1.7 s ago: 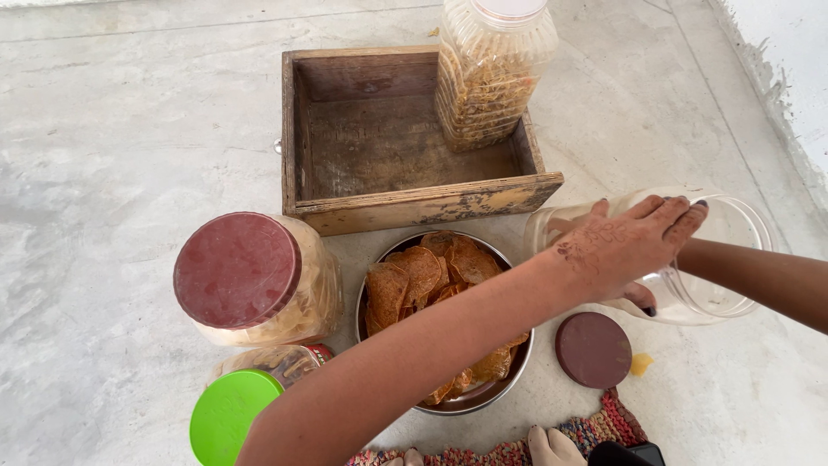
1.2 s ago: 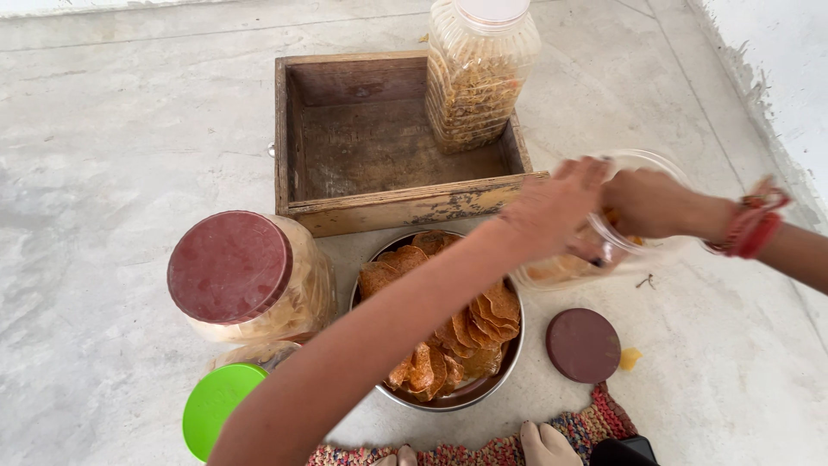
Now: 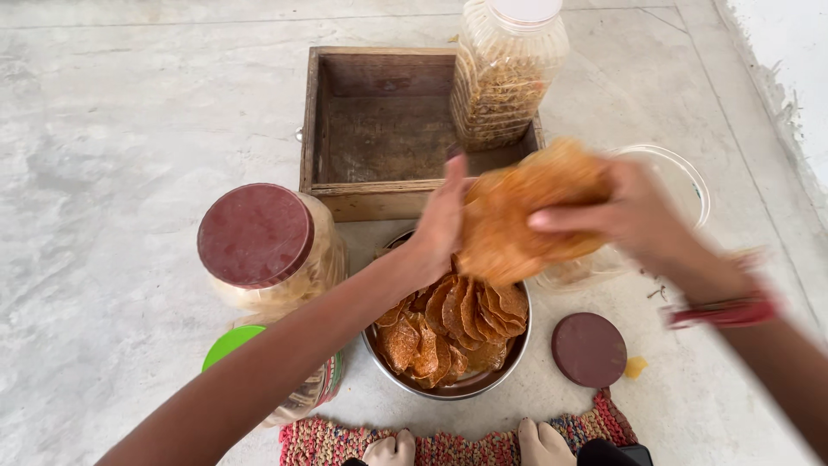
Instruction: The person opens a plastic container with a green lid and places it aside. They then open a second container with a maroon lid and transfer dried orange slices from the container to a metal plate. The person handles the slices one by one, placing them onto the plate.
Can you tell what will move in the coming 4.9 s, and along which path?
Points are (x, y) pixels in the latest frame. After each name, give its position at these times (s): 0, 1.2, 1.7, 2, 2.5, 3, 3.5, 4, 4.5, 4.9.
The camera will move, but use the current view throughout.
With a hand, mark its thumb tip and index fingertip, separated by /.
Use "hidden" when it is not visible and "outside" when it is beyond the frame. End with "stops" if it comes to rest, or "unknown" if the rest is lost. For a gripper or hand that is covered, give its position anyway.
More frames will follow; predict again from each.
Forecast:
clear lidless plastic jar: (621, 220) (621, 220) (647, 218) (660, 243) (647, 252) (630, 213) (619, 219) stops
large handful of orange slices: (530, 214) (456, 303) (454, 309) (454, 309) (454, 309) (454, 309) (454, 309) hidden hidden hidden
small handful of orange slices: hidden (554, 245) hidden hidden hidden (643, 231) (720, 153) (484, 298) (491, 297) (491, 297)
left hand: (458, 157)/(472, 166) (475, 279)/(456, 230) (602, 238)/(641, 164) (621, 243)/(674, 208) (608, 245)/(678, 224) (584, 232)/(622, 174) (551, 212)/(564, 157) (461, 300)/(453, 283) (447, 315)/(448, 299) (444, 310)/(443, 301)
right hand: (543, 226)/(538, 192) (611, 233)/(595, 214) (606, 260)/(591, 242) (596, 264)/(588, 250) (604, 262)/(601, 254) (621, 235)/(622, 234) (706, 151)/(720, 139) (470, 379)/(469, 366) (477, 366)/(475, 352) (574, 285)/(592, 267)

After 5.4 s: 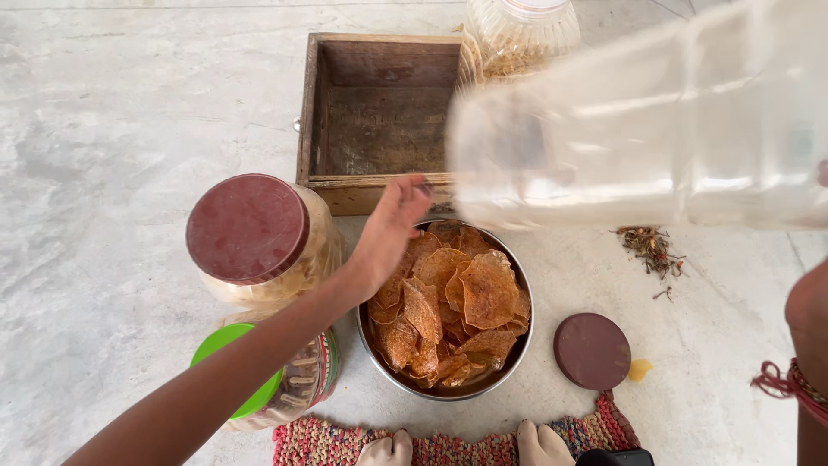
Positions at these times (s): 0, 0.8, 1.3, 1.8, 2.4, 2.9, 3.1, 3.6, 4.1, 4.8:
clear lidless plastic jar: (647, 136) (476, 166) (609, 151) (664, 201) (637, 212) stops
broad dried orange slice: hidden hidden hidden hidden hidden hidden hidden (499, 294) (490, 289) (475, 291)
left hand: (422, 195)/(426, 186) (306, 115)/(372, 94) (441, 230)/(440, 222) (454, 268)/(447, 248) (498, 291)/(494, 256) (497, 272)/(500, 263) (499, 270)/(499, 263) (484, 263)/(483, 251) (487, 254)/(482, 244) (474, 262)/(471, 253)
right hand: (801, 209)/(783, 213) (541, 270)/(512, 257) (802, 207)/(759, 208) (719, 213)/(754, 230) (606, 236)/(640, 224) (597, 239)/(638, 210) (602, 238)/(644, 205) (499, 291)/(503, 242) (495, 280)/(495, 237) (494, 320)/(485, 300)

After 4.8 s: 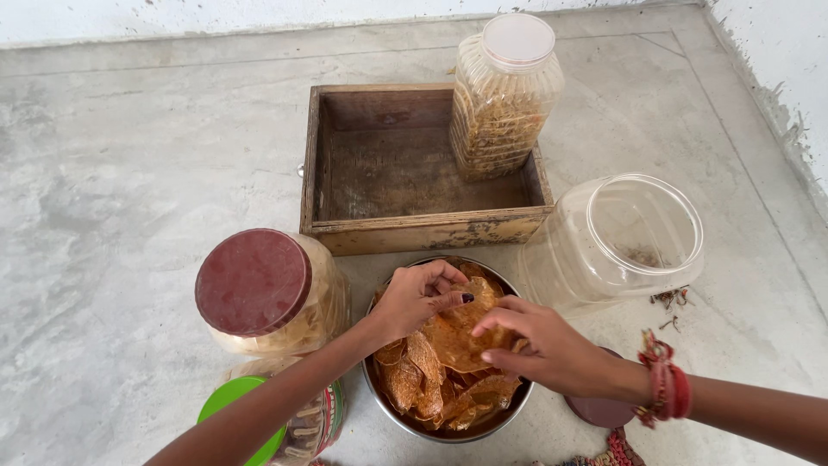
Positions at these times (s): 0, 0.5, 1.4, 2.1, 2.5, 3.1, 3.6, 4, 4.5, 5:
broad dried orange slice: (466, 328) (516, 294) (611, 219) hidden hidden hidden hidden hidden hidden hidden
round dried orange slice: hidden (449, 307) (450, 307) (498, 297) (558, 239) (633, 228) hidden hidden hidden hidden
curled dried orange slice: (426, 357) (426, 357) (426, 357) (426, 357) (426, 357) (422, 353) (456, 344) (511, 303) (644, 214) (595, 259)
left hand: (464, 298)/(462, 287) (445, 288)/(444, 262) (432, 297)/(431, 290) (474, 279)/(476, 271) (448, 319)/(461, 282) (419, 342)/(431, 323) (454, 311)/(462, 290) (458, 257)/(470, 247) (428, 314)/(424, 274) (439, 299)/(438, 294)
right hand: (483, 359)/(475, 336) (535, 344)/(513, 292) (641, 228)/(630, 223) (523, 305)/(510, 295) (585, 234)/(573, 235) (658, 215)/(655, 205) (537, 290)/(528, 283) (518, 290)/(508, 257) (652, 210)/(641, 201) (582, 249)/(564, 239)

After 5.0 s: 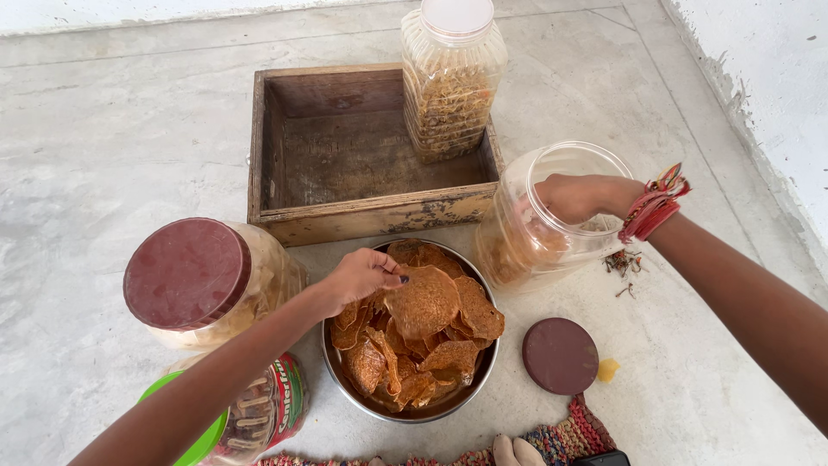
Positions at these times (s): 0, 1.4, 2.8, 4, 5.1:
round dried orange slice: (422, 302) (602, 153) hidden hidden hidden
oval dried orange slice: (477, 307) (477, 307) (480, 296) (462, 276) (581, 149)
left hand: (401, 284)/(400, 279) (431, 291)/(433, 276) (440, 290)/(462, 290) (428, 289)/(449, 283) (403, 257)/(410, 249)
right hand: (536, 226)/(521, 218) (634, 137)/(619, 129) (577, 173)/(562, 176) (490, 249)/(487, 249) (626, 136)/(613, 121)

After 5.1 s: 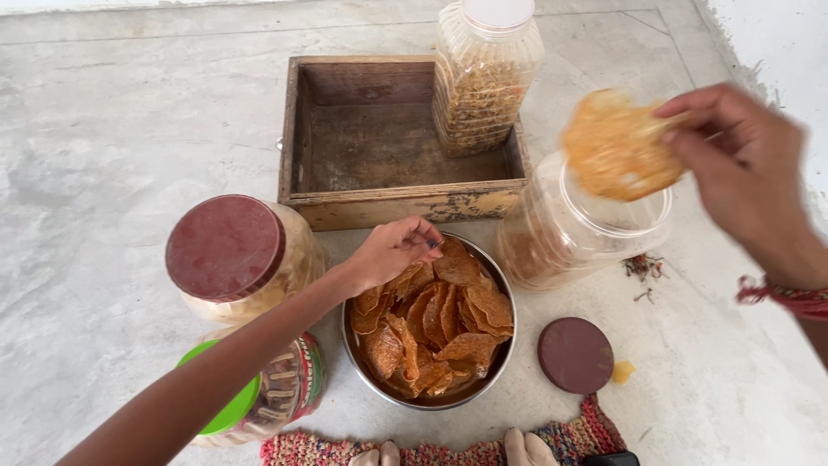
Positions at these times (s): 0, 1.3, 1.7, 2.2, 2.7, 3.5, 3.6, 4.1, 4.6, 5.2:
round dried orange slice: hidden (428, 264) (469, 246) (627, 127) (615, 179) hidden hidden hidden hidden hidden
round dried orange slice: hidden hidden (376, 284) (376, 284) (374, 279) (391, 275) (408, 273) (455, 251) (517, 197) (620, 179)
left hand: (428, 247)/(434, 240) (420, 243)/(429, 222) (434, 222)/(440, 201) (394, 245)/(403, 240) (361, 276)/(390, 252) (394, 269)/(400, 263) (406, 263)/(418, 256) (437, 244)/(444, 235) (433, 231)/(443, 224) (398, 291)/(425, 254)
right hand: (666, 135)/(654, 120) (500, 226)/(494, 217) (506, 230)/(489, 207) (689, 108)/(689, 88) (639, 159)/(629, 144) (592, 150)/(587, 144) (571, 156)/(565, 155) (480, 259)/(471, 230) (559, 188)/(550, 177) (651, 164)/(649, 155)

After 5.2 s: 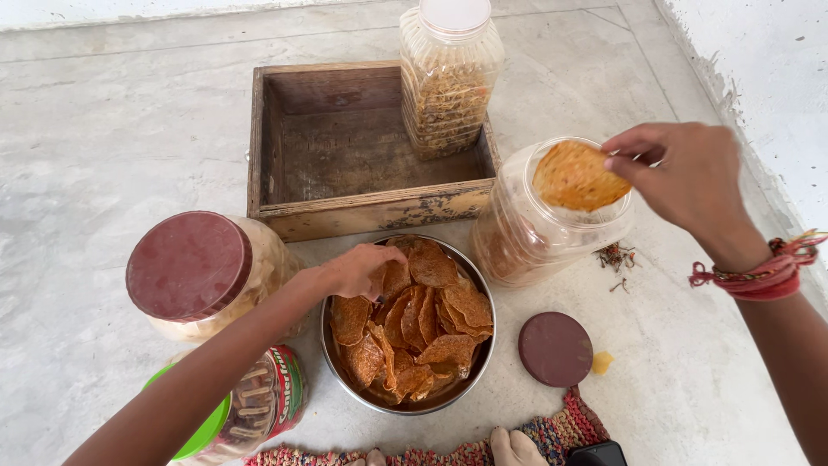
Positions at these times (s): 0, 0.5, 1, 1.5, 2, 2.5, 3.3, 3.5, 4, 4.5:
round dried orange slice: (374, 280) (372, 278) (387, 276) (419, 270) (428, 241) (563, 126) hidden hidden hidden hidden
small broken orange slice: hidden hidden hidden hidden (383, 275) (394, 275) (384, 278) (398, 262) (453, 244) (461, 220)
left hand: (377, 297)/(403, 258) (370, 282)/(384, 259) (395, 243)/(398, 236) (410, 227)/(408, 217) (421, 202)/(422, 199) (391, 275)/(401, 243) (391, 261)/(393, 256) (399, 245)/(406, 240) (427, 239)/(437, 220) (416, 270)/(421, 249)
right hand: (613, 159)/(611, 150) (579, 169)/(579, 158) (496, 233)/(481, 229) (466, 265)/(460, 239) (465, 245)/(469, 250) (611, 132)/(597, 122) (614, 148)/(605, 141) (557, 173)/(551, 167) (465, 269)/(467, 259) (484, 256)/(475, 246)

